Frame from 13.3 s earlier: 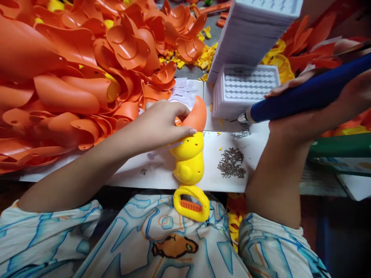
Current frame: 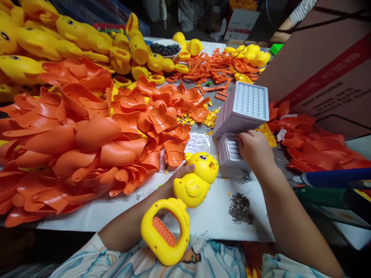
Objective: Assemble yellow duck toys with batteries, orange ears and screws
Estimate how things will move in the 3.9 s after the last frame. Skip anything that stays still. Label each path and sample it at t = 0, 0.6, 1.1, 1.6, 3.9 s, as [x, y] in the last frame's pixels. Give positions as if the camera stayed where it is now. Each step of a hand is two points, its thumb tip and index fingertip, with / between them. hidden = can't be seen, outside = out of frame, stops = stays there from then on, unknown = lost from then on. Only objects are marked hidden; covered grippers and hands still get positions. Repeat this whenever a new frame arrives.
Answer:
white plastic battery tray: [234, 149] [234, 149] [234, 149] [234, 149] [246, 95]
right hand: [240, 138]/[237, 139] [214, 175]/[214, 178] [222, 177]/[227, 169] [237, 165]/[248, 158] [229, 99]/[236, 84]

